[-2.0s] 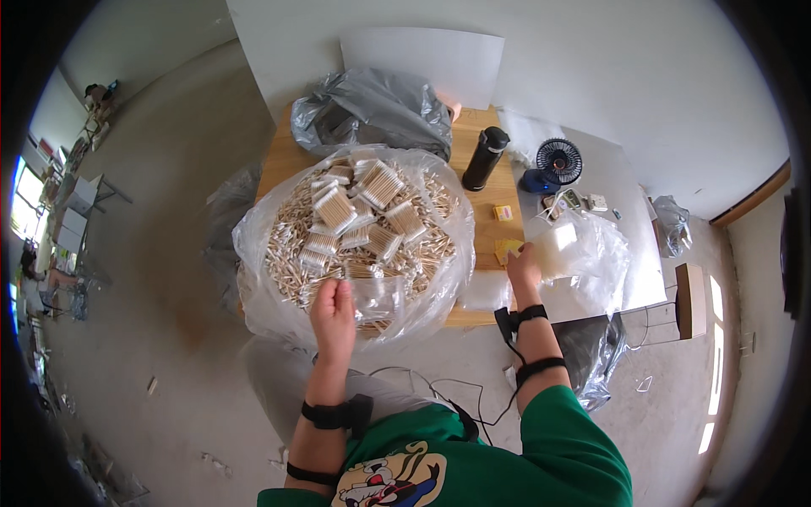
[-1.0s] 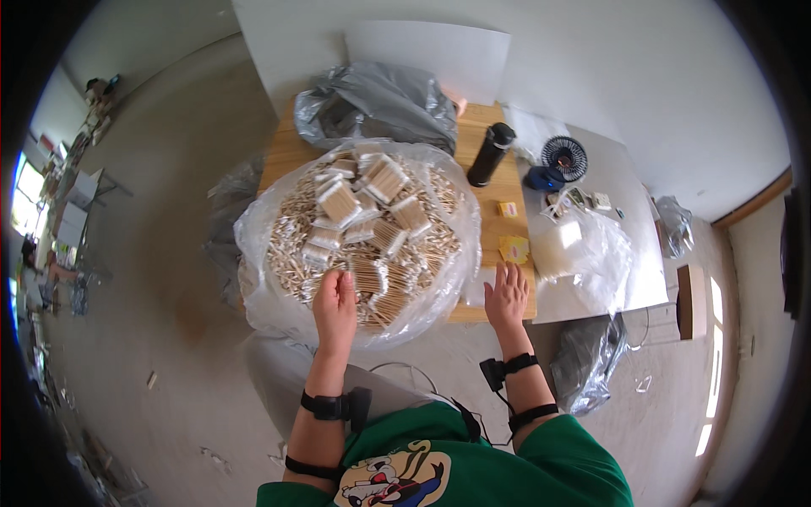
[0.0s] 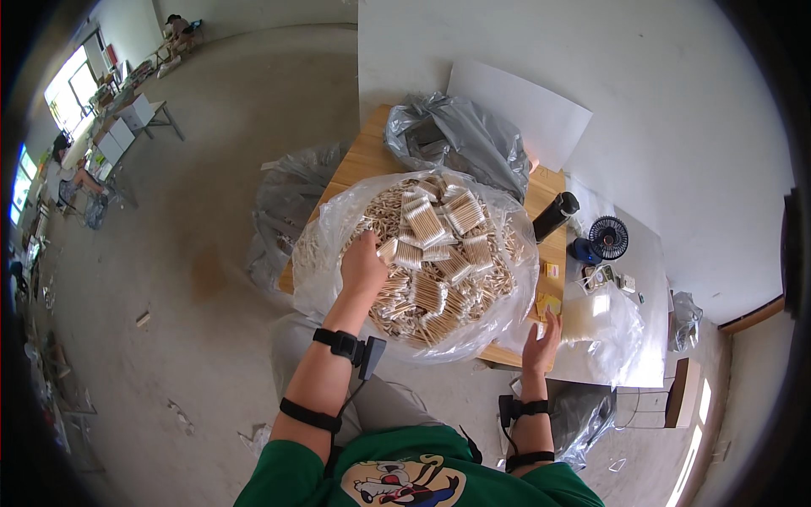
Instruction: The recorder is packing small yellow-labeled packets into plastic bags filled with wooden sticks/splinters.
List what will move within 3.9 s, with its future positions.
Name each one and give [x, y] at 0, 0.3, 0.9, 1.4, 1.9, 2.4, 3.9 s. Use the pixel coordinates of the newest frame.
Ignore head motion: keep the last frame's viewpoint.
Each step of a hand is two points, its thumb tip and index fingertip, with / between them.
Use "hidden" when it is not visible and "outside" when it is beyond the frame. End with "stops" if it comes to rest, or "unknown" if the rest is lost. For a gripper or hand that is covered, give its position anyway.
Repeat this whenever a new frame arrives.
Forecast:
small clear plastic swab bag: [402, 253] [417, 270] [432, 298] [428, 293] [430, 297] [432, 297] [426, 301]
bunch of cotton swabs: [403, 253] [417, 270] [433, 298] [429, 290] [429, 293] [429, 292] [426, 303]
left hand: [380, 261]/[374, 246] [403, 278]/[395, 261] [415, 307]/[415, 312] [431, 317]/[425, 319] [426, 316]/[420, 315] [429, 312]/[420, 310] [415, 291]/[409, 293]
right hand: [534, 327]/[548, 312] [494, 306]/[498, 291] [448, 291]/[450, 282] [435, 323]/[438, 303] [448, 314]/[457, 298] [455, 305]/[456, 294] [438, 288]/[441, 287]

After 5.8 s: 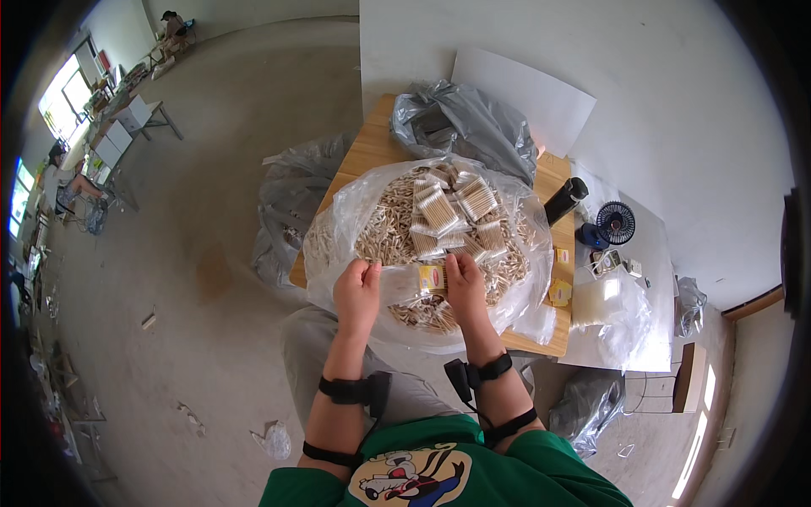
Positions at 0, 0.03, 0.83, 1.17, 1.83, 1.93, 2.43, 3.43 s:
small clear plastic swab bag: [403, 283] [403, 283] [357, 259] [341, 264] [362, 272] [382, 271] [427, 296] [541, 320]
bunch of cotton swabs: [432, 280] [432, 280] [399, 268] [399, 268] [399, 268] [399, 268] hidden hidden
small yellow label: [431, 276] [430, 276] [431, 256] [394, 265] [482, 273] [544, 282] [552, 290] [562, 292]
left hand: [380, 264]/[370, 276] [378, 264]/[368, 277] [327, 247]/[321, 262] [314, 250]/[311, 265] [333, 254]/[329, 270] [350, 255]/[346, 270] [407, 275]/[399, 287] [431, 278]/[424, 271]
right hand: [450, 258]/[447, 267] [449, 256]/[446, 266] [445, 239]/[444, 248] [408, 253]/[419, 242] [488, 278]/[487, 268] [541, 284]/[539, 275] [555, 290]/[560, 291] [549, 322]/[557, 311]

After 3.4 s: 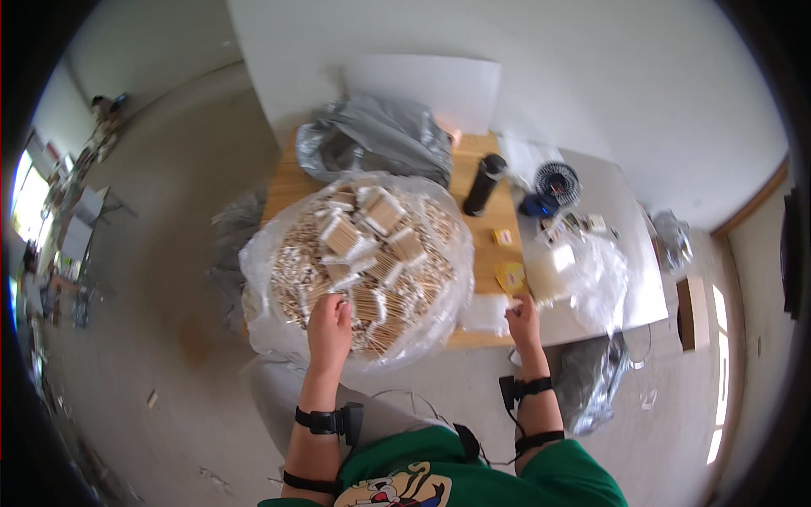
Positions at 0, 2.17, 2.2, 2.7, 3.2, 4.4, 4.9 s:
small clear plastic swab bag: [384, 266] [380, 306] [375, 304] [371, 309] [373, 306] [377, 293] [367, 300]
bunch of cotton swabs: [384, 266] [380, 306] [376, 304] [372, 309] [373, 304] [377, 293] [367, 300]
small yellow label: hidden [383, 300] [379, 299] hidden hidden [371, 287] [369, 297]
left hand: [353, 307]/[345, 302] [371, 307]/[367, 311] [365, 305]/[365, 308] [370, 309]/[367, 319] [374, 318]/[375, 325] [352, 295]/[352, 291] [363, 304]/[357, 294]
right hand: [507, 313]/[514, 299] [402, 292]/[397, 295] [400, 293]/[397, 295] [384, 311]/[382, 309] [384, 329]/[380, 320] [395, 300]/[394, 286] [377, 302]/[377, 291]

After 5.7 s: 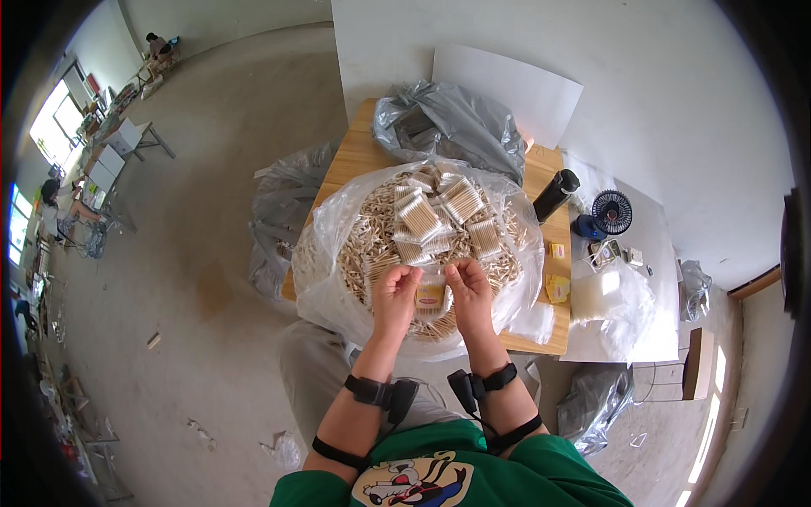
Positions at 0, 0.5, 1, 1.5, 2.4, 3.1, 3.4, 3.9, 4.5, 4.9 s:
small clear plastic swab bag: [431, 292] [430, 282] [429, 293] [402, 275] [389, 285] [440, 298] [542, 312] [535, 318] [542, 325] [530, 325]
bunch of cotton swabs: [431, 295] [433, 283] [429, 292] [458, 272] stops
small yellow label: [430, 295] [432, 280] [427, 292] [441, 276] [467, 276] [551, 286] [558, 289] stops
left hand: [415, 269]/[413, 275] [394, 259]/[397, 265] [416, 274]/[409, 283] [370, 260]/[369, 271] [354, 269]/[354, 283] [405, 280]/[401, 288] [474, 295]/[467, 302] [434, 280]/[434, 288] [414, 300]/[405, 274] [414, 310]/[406, 281]
right hand: [449, 269]/[447, 265] [449, 280]/[443, 274] [445, 275]/[441, 278] [486, 257]/[477, 269] [484, 276]/[487, 276] [555, 287]/[557, 289] [538, 308]/[537, 299] [543, 322]/[557, 308] [508, 318]/[519, 298] [543, 296]/[548, 287]

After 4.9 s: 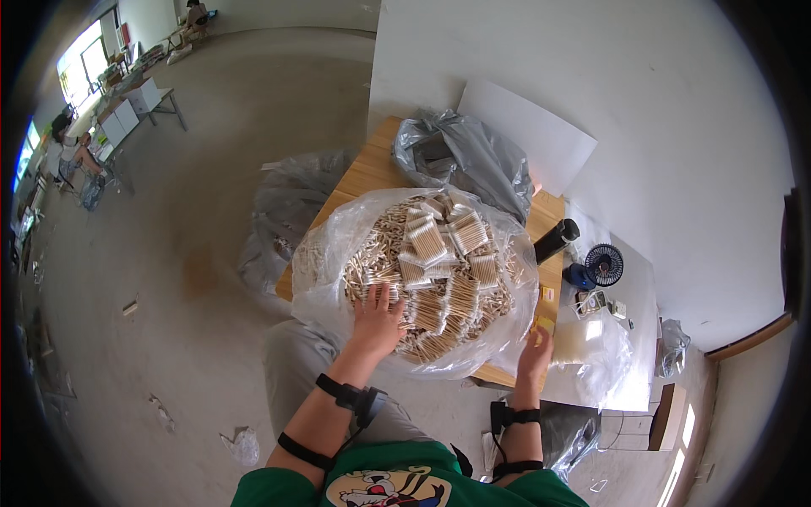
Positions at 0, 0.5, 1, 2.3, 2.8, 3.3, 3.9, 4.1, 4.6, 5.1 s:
small clear plastic swab bag: hidden [453, 270] [447, 278] [441, 321] [431, 312] [440, 304] [430, 312] [427, 312] [421, 311] [421, 299]
bunch of cotton swabs: hidden [454, 270] [449, 277] [442, 320] [431, 312] [439, 304] [429, 312] [427, 312] stops
small yellow label: hidden hidden hidden hidden hidden [433, 301] [428, 306] [425, 308] [420, 314] hidden
left hand: [404, 330]/[399, 301] [408, 333]/[407, 304] [412, 318]/[407, 300] [438, 322]/[437, 327] [425, 322]/[418, 324] [413, 307]/[403, 305] [428, 309]/[425, 302] [423, 303]/[420, 301] [409, 292]/[410, 296] [420, 300]/[413, 302]
right hand: [527, 333]/[533, 325] [450, 282]/[448, 274] [469, 277]/[472, 274] [446, 334]/[450, 326] [447, 320]/[452, 309] [458, 313]/[463, 304] [443, 303]/[441, 301] [441, 300]/[441, 302] [440, 300]/[440, 304] [433, 292]/[434, 293]

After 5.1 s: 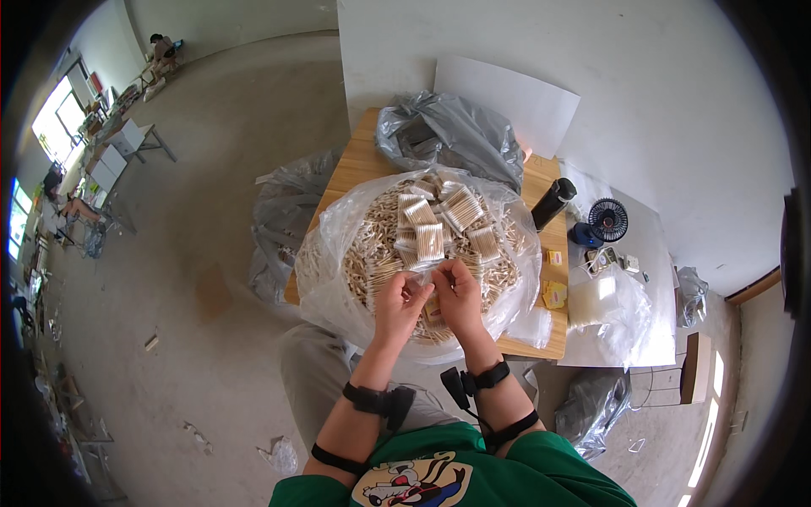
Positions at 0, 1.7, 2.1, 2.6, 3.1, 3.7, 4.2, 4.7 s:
small clear plastic swab bag: [424, 281] [411, 293] [419, 303] [464, 319] [531, 324] [538, 329] hidden hidden
bunch of cotton swabs: [427, 294] [456, 276] [456, 276] [456, 276] [456, 276] [456, 276] [456, 276] hidden
small yellow label: hidden [455, 296] [554, 293] stops
clear packet of cotton swabs: [430, 242] [430, 242] [430, 242] [430, 242] [430, 242] [430, 242] [432, 231] [462, 278]
left hand: [424, 282]/[417, 286] [402, 276]/[393, 281] [401, 284]/[393, 293] [449, 298]/[440, 304] [465, 307]/[458, 312] [419, 273]/[415, 269] [444, 251]/[440, 251] [453, 293]/[444, 281]
right hand: [435, 273]/[437, 273] [465, 291]/[461, 289] [564, 293]/[572, 289] [548, 292]/[556, 286] [549, 326]/[556, 318] [505, 325]/[514, 308] [534, 309]/[544, 299] [476, 285]/[477, 266]

